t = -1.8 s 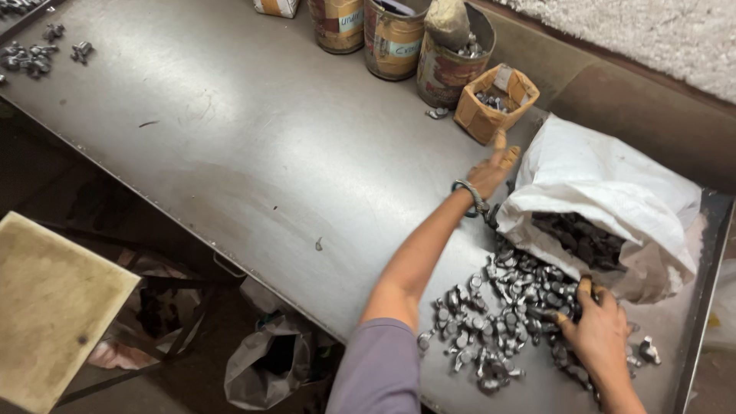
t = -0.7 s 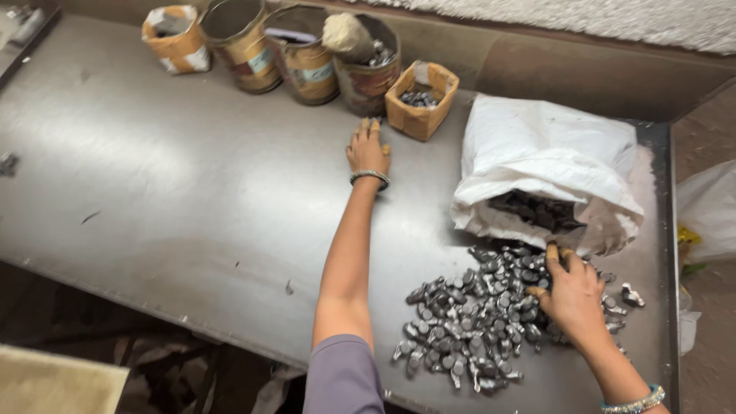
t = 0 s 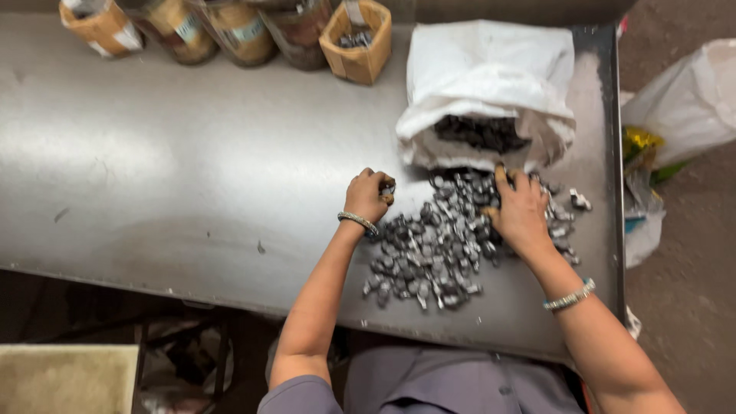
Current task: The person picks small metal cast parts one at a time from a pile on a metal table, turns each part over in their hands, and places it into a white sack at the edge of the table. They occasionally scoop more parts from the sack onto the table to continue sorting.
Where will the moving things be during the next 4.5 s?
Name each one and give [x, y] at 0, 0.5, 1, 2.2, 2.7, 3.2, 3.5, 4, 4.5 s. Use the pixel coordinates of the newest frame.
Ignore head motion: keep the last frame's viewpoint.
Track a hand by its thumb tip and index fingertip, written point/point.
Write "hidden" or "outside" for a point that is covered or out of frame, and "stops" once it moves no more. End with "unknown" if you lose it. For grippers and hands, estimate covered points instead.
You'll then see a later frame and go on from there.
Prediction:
white woven sack: [488, 98] [488, 98] [514, 10] [524, 54] [515, 108] stops
pile of small metal cast parts: [454, 239] [473, 225] [473, 225] [473, 225] [473, 225] [476, 222] [478, 210] stops
handful of metal cast parts: hidden hidden hidden hidden hidden hidden hidden [487, 285] [425, 277]
left hand: [389, 194]/[391, 180] [417, 155]/[376, 138] outside/[413, 4] [526, 54]/[523, 22] [397, 317]/[370, 252] [438, 293]/[408, 230] [440, 256]/[412, 198] [487, 302]/[481, 271] [415, 267]/[425, 263]
right hand: [486, 214]/[499, 169] [528, 174]/[567, 151] [593, 2]/outside [506, 150]/[493, 125] [485, 296]/[480, 269] [489, 288]/[488, 273] [521, 280]/[516, 267] [514, 286]/[506, 284] [485, 300]/[479, 273]

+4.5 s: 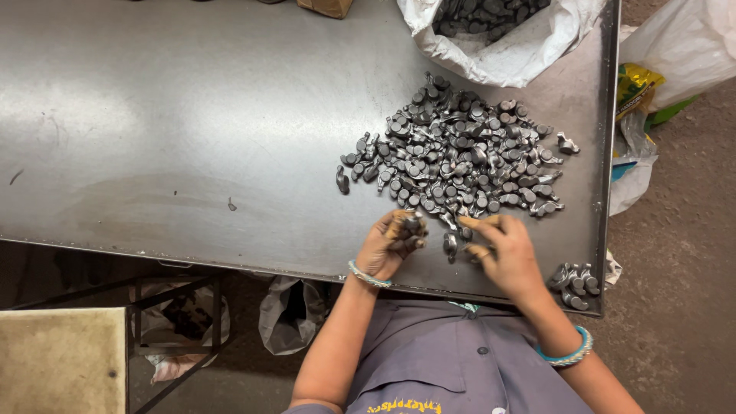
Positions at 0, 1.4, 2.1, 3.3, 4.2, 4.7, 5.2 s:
handful of metal cast parts: [411, 228] [456, 258] [433, 252] [421, 242] [429, 243] [422, 241] [431, 247]
left hand: [400, 218]/[411, 214] [467, 238]/[474, 246] [437, 220]/[449, 236] [444, 238]/[432, 211] [422, 214]/[448, 221] [415, 209]/[440, 214] [431, 221]/[446, 218]
right hand: [472, 248]/[466, 221] [510, 234]/[517, 220] [491, 234]/[498, 212] [486, 239]/[494, 227] [477, 248]/[475, 217] [472, 265]/[478, 236] [495, 251]/[499, 241]

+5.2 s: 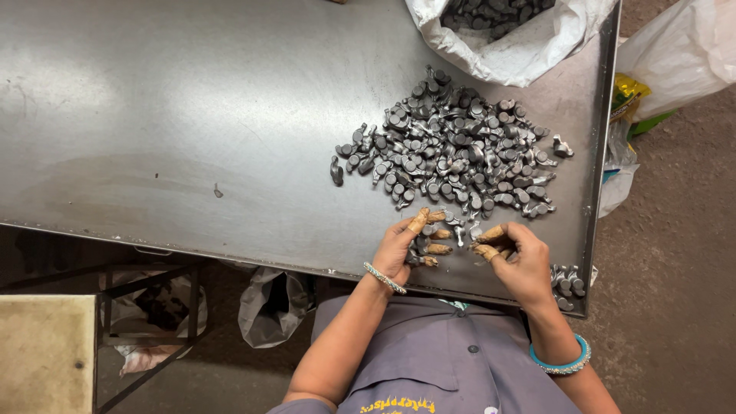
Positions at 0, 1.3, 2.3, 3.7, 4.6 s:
handful of metal cast parts: [420, 244] [431, 259] [431, 192] hidden hidden
left hand: [421, 217]/[436, 216] [434, 225]/[460, 236] [451, 202]/[449, 183] [401, 216]/[385, 177] [428, 220]/[440, 228]
right hand: [483, 250]/[487, 240] [481, 243]/[476, 240] [461, 233]/[466, 221] [441, 236]/[447, 219] [467, 227]/[456, 203]

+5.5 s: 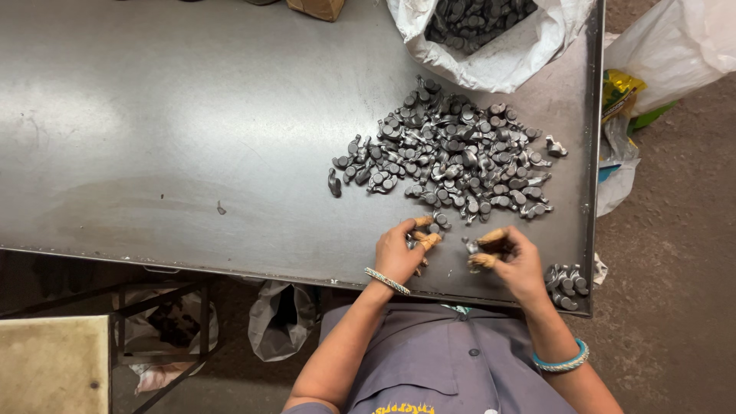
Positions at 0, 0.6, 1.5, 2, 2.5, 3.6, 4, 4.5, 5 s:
handful of metal cast parts: [416, 245] [438, 261] [427, 261] [430, 258] [401, 238] [401, 238] [420, 247] [441, 264] [484, 64]
small metal cast part: hidden hidden hidden hidden hidden [451, 232] [479, 237] [475, 241] [499, 232]
left hand: [431, 241]/[426, 224] [430, 228]/[448, 234] [441, 247]/[449, 235] [436, 227]/[452, 233] [424, 233]/[422, 224] [398, 215]/[416, 216] [421, 222]/[439, 228] [448, 240]/[458, 240] [446, 34]/[491, 40]
right hand: [475, 253]/[482, 240] [467, 243]/[459, 232] [506, 234]/[497, 228] [468, 242]/[467, 226] [477, 247]/[478, 219] [455, 239]/[465, 224] [494, 241]/[486, 229] [492, 245]/[480, 238] [516, 242]/[503, 233]

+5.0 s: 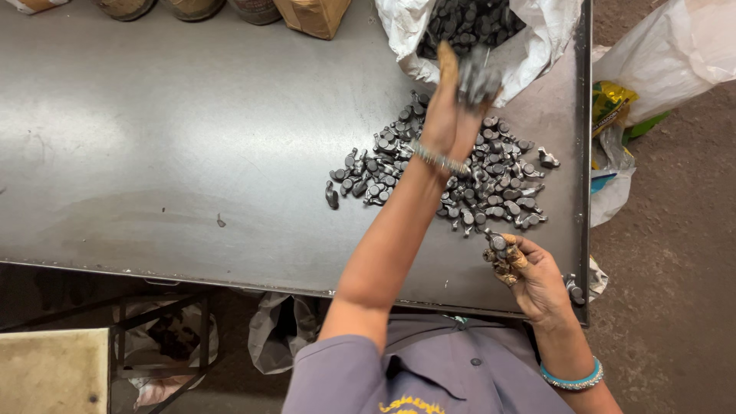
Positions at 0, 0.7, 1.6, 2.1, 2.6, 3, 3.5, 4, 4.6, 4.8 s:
white woven sack: [477, 40] [477, 40] [477, 40] [477, 40] [476, 50] [478, 60] stops
small metal cast part: [331, 195] [331, 195] [331, 195] [331, 195] [331, 195] [331, 195] [331, 195] [332, 195] [370, 219] [387, 226]
small metal cast part: hidden hidden hidden [449, 264] [449, 264] [449, 257] [467, 262] hidden hidden hidden
small metal cast part: hidden hidden hidden [452, 238] [452, 238] [452, 238] [452, 238] [453, 239] [492, 258] [494, 252]
left hand: [440, 50]/[484, 55] [382, 268]/[382, 260] [269, 347]/[255, 353] [223, 224]/[206, 225] [478, 89]/[472, 77] [473, 123]/[466, 111] [453, 251]/[455, 243] [367, 193]/[338, 176] [391, 224]/[365, 201] [403, 234]/[385, 218]
right hand: [514, 251]/[501, 242] [446, 251]/[455, 220] [462, 255]/[448, 244] [482, 266]/[487, 246] [452, 283]/[467, 251] [458, 268]/[466, 251] [482, 260]/[473, 256] [444, 250]/[458, 230] [508, 265]/[496, 253] [507, 258]/[494, 249]

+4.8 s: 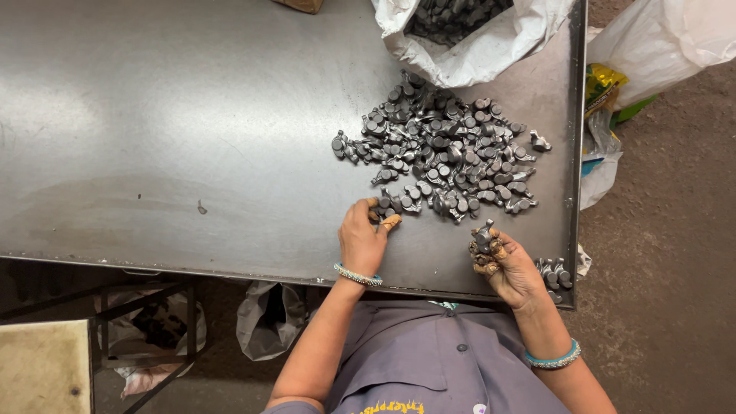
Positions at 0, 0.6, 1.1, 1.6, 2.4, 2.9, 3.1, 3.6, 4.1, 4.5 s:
handful of metal cast parts: hidden hidden hidden hidden [474, 249] [448, 259] [414, 261] [403, 254] [432, 260] [387, 256]
left hand: [393, 220]/[374, 203] [424, 248]/[420, 240] [248, 308]/[238, 317] [261, 334]/[248, 344] [402, 267]/[383, 233] [428, 236]/[443, 245] [406, 227]/[429, 245] [420, 245]/[425, 242] [422, 237]/[441, 244] [405, 252]/[414, 236]
right hand: [496, 242]/[483, 234] [430, 263]/[434, 231] [436, 250]/[434, 231] [426, 237]/[428, 219] [492, 249]/[477, 239] [468, 253]/[461, 239] [455, 233]/[442, 215] [476, 245]/[474, 229] [465, 252]/[456, 234] [460, 241]/[461, 228]

